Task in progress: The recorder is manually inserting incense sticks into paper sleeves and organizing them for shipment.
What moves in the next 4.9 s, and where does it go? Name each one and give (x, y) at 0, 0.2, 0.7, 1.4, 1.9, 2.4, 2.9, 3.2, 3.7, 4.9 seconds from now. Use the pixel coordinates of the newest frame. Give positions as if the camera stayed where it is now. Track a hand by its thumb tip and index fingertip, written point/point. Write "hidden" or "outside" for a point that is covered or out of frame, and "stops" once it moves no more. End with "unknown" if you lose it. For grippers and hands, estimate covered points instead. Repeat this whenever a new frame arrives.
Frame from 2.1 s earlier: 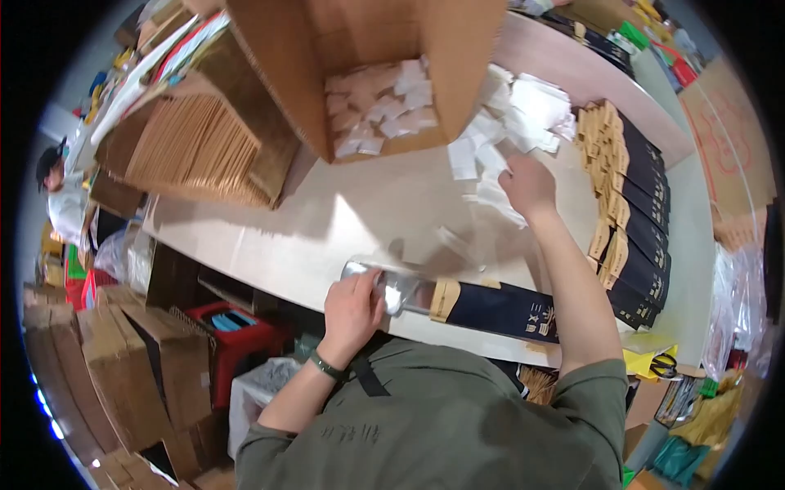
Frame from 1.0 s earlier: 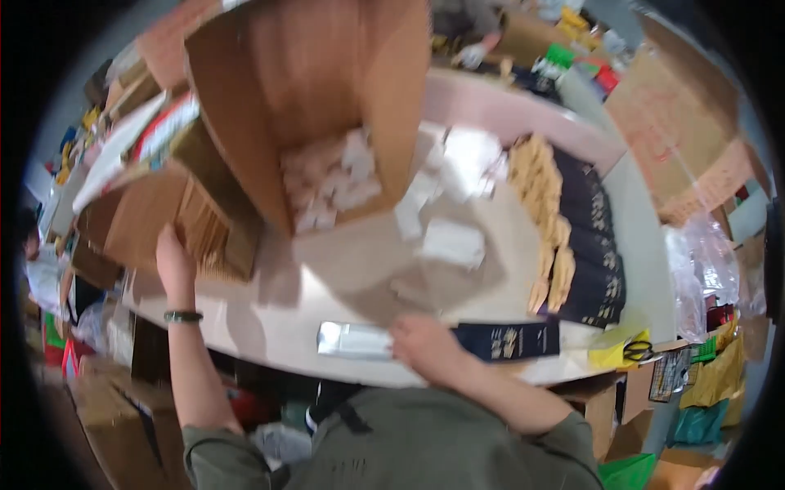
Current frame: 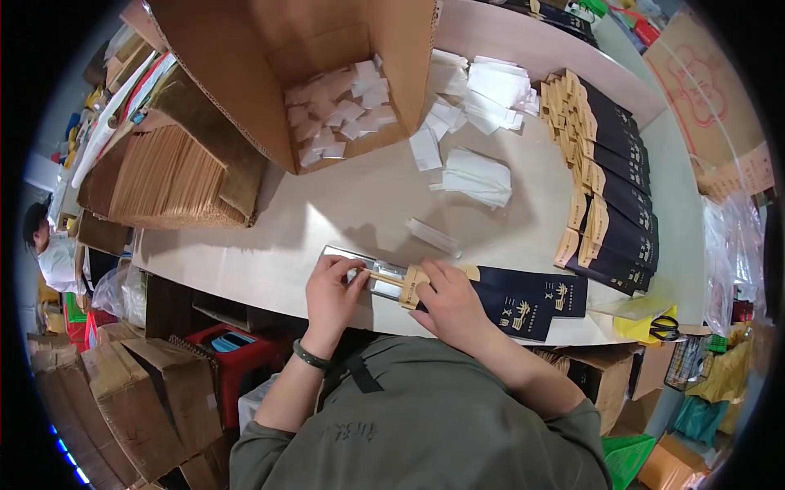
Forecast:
shiny metal loading guide: (374, 272) (374, 272) (408, 244) (419, 287) (384, 292) stops
navy and gold paper sleeve: (485, 304) (491, 305) (620, 238) (625, 202) stops
navy and gold paper sleeve: (534, 290) (534, 290) (534, 290) (532, 290) (496, 296) (496, 296) (496, 296) (496, 301) (488, 298) (497, 308)
folded white tissue: hidden hidden hidden hidden hidden (473, 169) (461, 177) (366, 291) (372, 292) hidden
left hand: (368, 278)/(363, 267) (412, 306)/(409, 275) (396, 310)/(380, 294) (383, 322)/(379, 278) (343, 176)/(337, 148) (339, 157)/(341, 147) (368, 288)/(363, 269) (213, 185)/(207, 180) (213, 169)/(208, 168) (414, 299)/(412, 270)
right hand: (416, 317)/(419, 291) (420, 314)/(414, 285) (548, 240)/(556, 234) (458, 283)/(466, 289) (441, 248)/(444, 243) (488, 176)/(489, 176) (468, 187)/(469, 186) (382, 297)/(390, 291) (388, 297)/(394, 292) (426, 318)/(421, 291)

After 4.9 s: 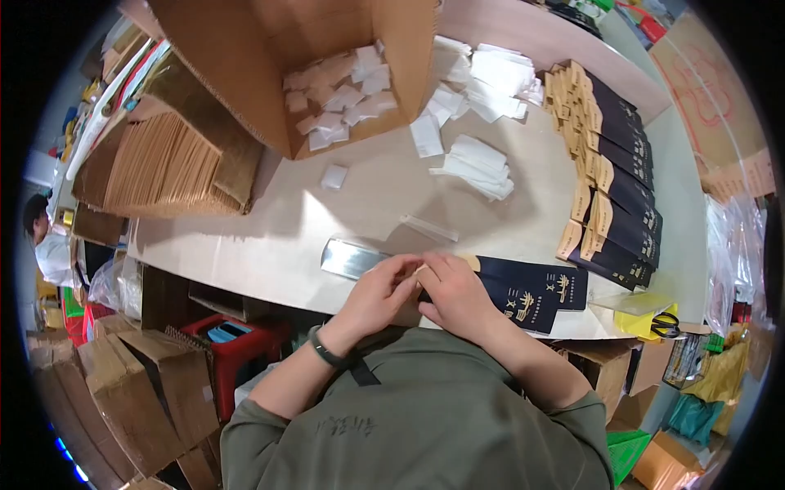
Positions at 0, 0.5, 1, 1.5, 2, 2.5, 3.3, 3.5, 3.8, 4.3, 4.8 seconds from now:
shiny metal loading guide: (358, 261) (407, 243) (424, 264) (414, 280) (364, 278) stops
navy and gold paper sleeve: (498, 298) (625, 231) (632, 206) stops
navy and gold paper sleeve: (537, 281) (537, 281) (533, 285) (526, 282) (493, 279) (493, 279) (518, 276) (503, 285) (512, 289) (509, 285) (490, 288)
folded white tissue: hidden hidden hidden hidden hidden (481, 148) (379, 266) (365, 283) (376, 283) hidden hidden
pair of thin wooden sticks: hidden hidden hidden hidden hidden hidden hidden hidden (192, 201) (395, 275) hidden
left hand: (414, 287)/(412, 259) (392, 301)/(379, 283) (386, 297)/(379, 262) (381, 315)/(380, 264) (355, 184)/(338, 173) (373, 278)/(374, 266) (215, 147)/(212, 148) (213, 170)/(209, 169) (209, 241)/(211, 236) (362, 284)/(364, 278) (409, 274)/(407, 254)
right hand: (425, 308)/(421, 280) (547, 239)/(561, 229) (456, 282)/(473, 284) (453, 275)/(463, 276) (451, 236)/(450, 233) (497, 160)/(498, 160) (406, 273)/(410, 271) (389, 287)/(392, 282) (399, 296)/(406, 284) (421, 304)/(423, 284) (417, 296)/(415, 272)

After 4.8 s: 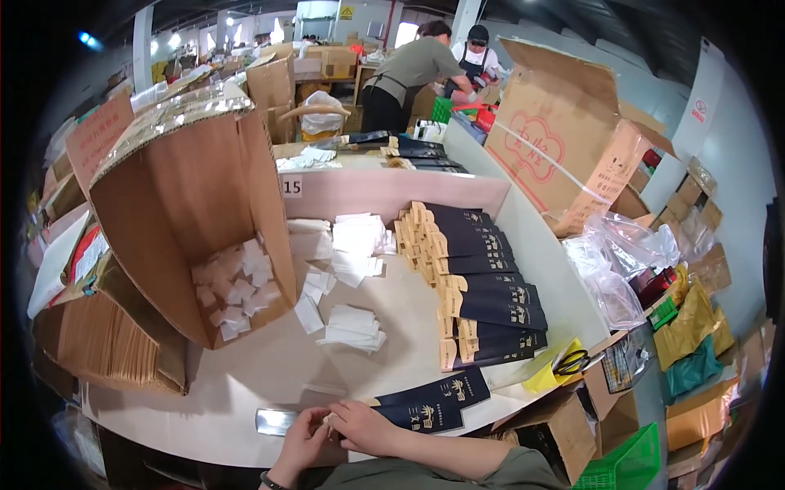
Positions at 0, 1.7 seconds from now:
shiny metal loading guide: (280, 423) (326, 433)
navy and gold paper sleeve: (402, 416) (491, 302)
navy and gold paper sleeve: (442, 391) (411, 405)
left hand: (329, 427)/(323, 411) (332, 456)/(320, 418)
right hand: (343, 441)/(334, 424) (351, 424)/(359, 422)

